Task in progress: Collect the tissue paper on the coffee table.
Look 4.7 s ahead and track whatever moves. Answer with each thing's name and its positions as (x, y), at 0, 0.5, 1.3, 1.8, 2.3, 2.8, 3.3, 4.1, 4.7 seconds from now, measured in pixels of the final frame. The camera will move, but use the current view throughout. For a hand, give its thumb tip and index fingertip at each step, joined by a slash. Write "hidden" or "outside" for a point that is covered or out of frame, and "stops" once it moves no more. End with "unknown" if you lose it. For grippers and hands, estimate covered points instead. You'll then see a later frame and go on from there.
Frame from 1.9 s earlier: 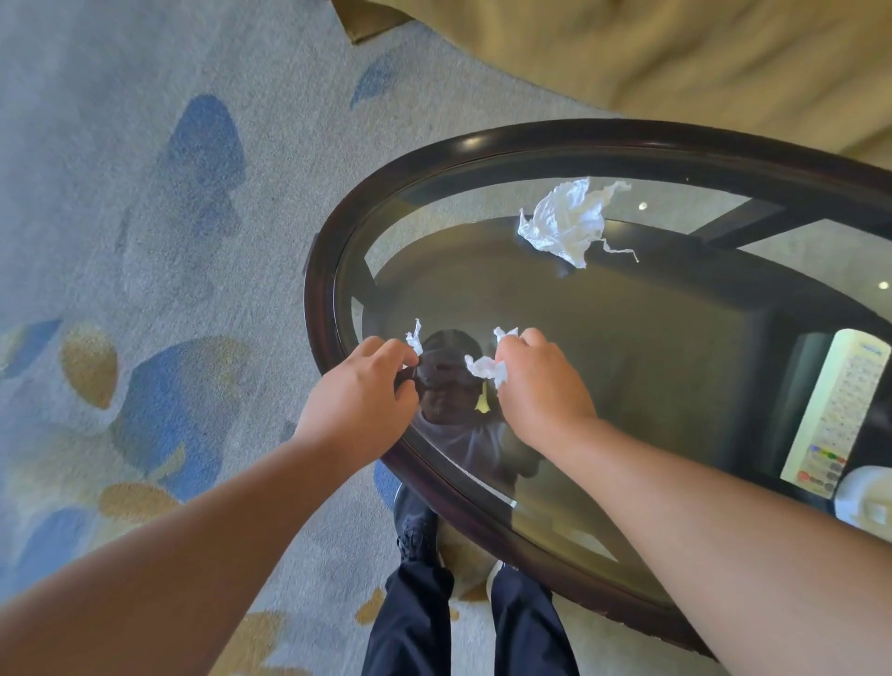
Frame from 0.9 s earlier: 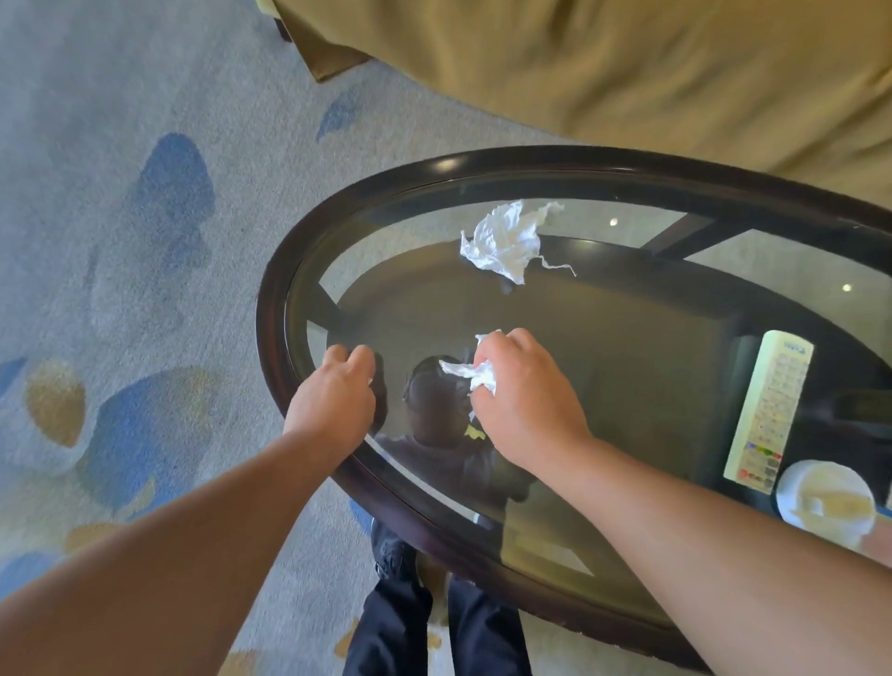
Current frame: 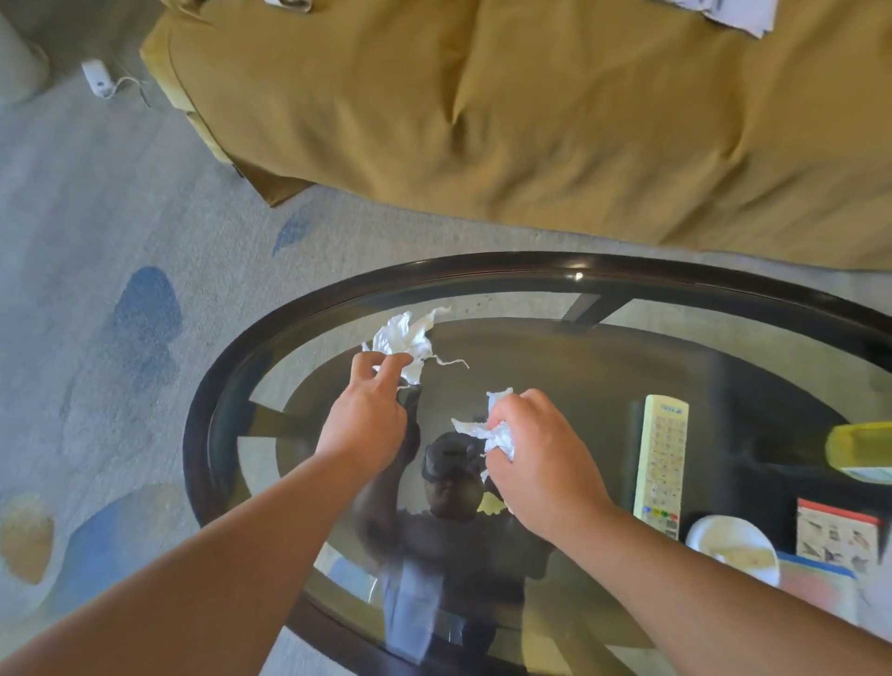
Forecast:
crumpled white tissue wad: (495, 435) (487, 415) (410, 464) (243, 596) outside outside outside (343, 599) (349, 580)
large crumpled white tissue: (404, 342) (401, 339) (324, 466) (153, 591) outside outside outside (325, 567) (330, 558)
left hand: (388, 394)/(406, 354) (391, 379)/(414, 341) (299, 436)/(316, 432) (173, 568)/(143, 590) outside outside outside (320, 571)/(328, 560) (341, 548)/(361, 526)
right hand: (501, 438)/(492, 421) (496, 420)/(484, 407) (411, 465)/(407, 445) (256, 593)/(241, 580) outside outside outside (335, 599)/(342, 591) (344, 579)/(348, 575)

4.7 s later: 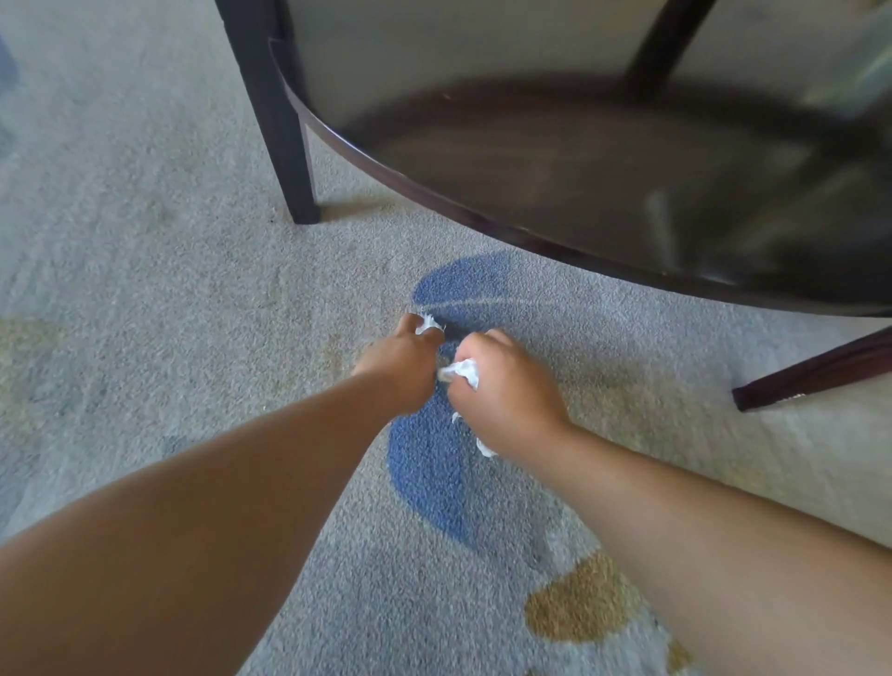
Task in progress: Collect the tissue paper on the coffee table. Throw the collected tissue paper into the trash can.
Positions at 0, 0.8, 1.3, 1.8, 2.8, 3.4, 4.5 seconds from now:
crumpled white tissue wad: (463, 374) (467, 369) (279, 239) hidden hidden hidden hidden
large crumpled white tissue: (407, 357) (411, 345) outside hidden hidden hidden hidden
left hand: (411, 366)/(436, 330) (400, 340)/(410, 328) (2, 206)/(138, 247) unknown
right hand: (456, 372)/(459, 367) (456, 367)/(461, 363) (212, 211)/(243, 175) unknown

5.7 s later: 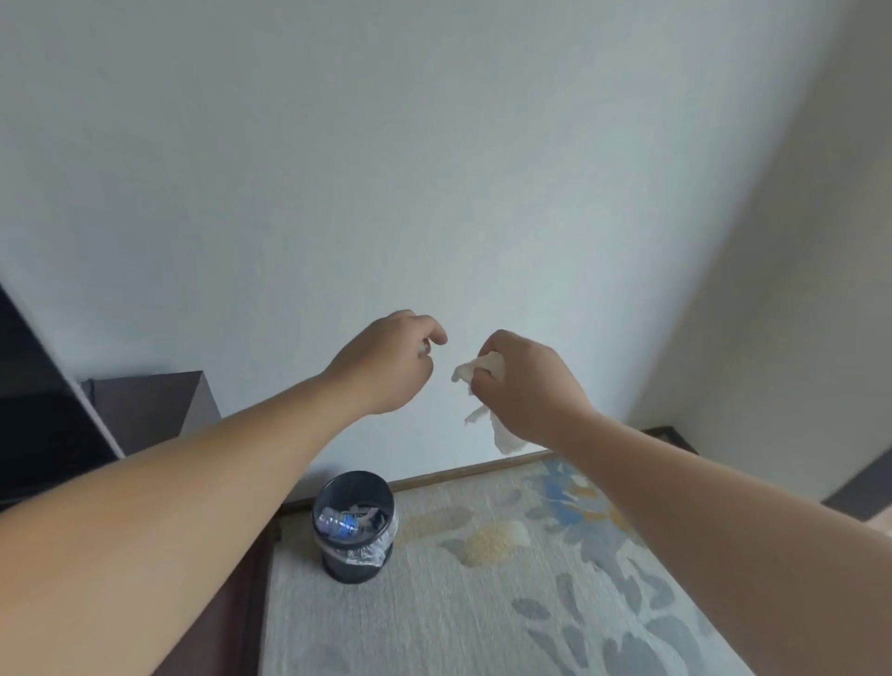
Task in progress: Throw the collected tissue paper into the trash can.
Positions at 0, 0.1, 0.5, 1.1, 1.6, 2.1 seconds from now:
crumpled white tissue wad: (485, 372) (460, 343) (401, 312) (373, 341) (362, 412) (352, 435)
large crumpled white tissue: (425, 348) (400, 324) (362, 313) (346, 347) (347, 424) (340, 443)
left hand: (417, 347)/(444, 334) (392, 320)/(419, 311) (357, 312)/(375, 304) (344, 346)/(349, 336) (343, 424)/(347, 418) (338, 445)/(338, 430)
right hand: (481, 368)/(479, 367) (454, 338)/(454, 339) (398, 309)/(398, 309) (369, 338)/(371, 338) (358, 410)/(359, 406) (348, 437)/(347, 427)

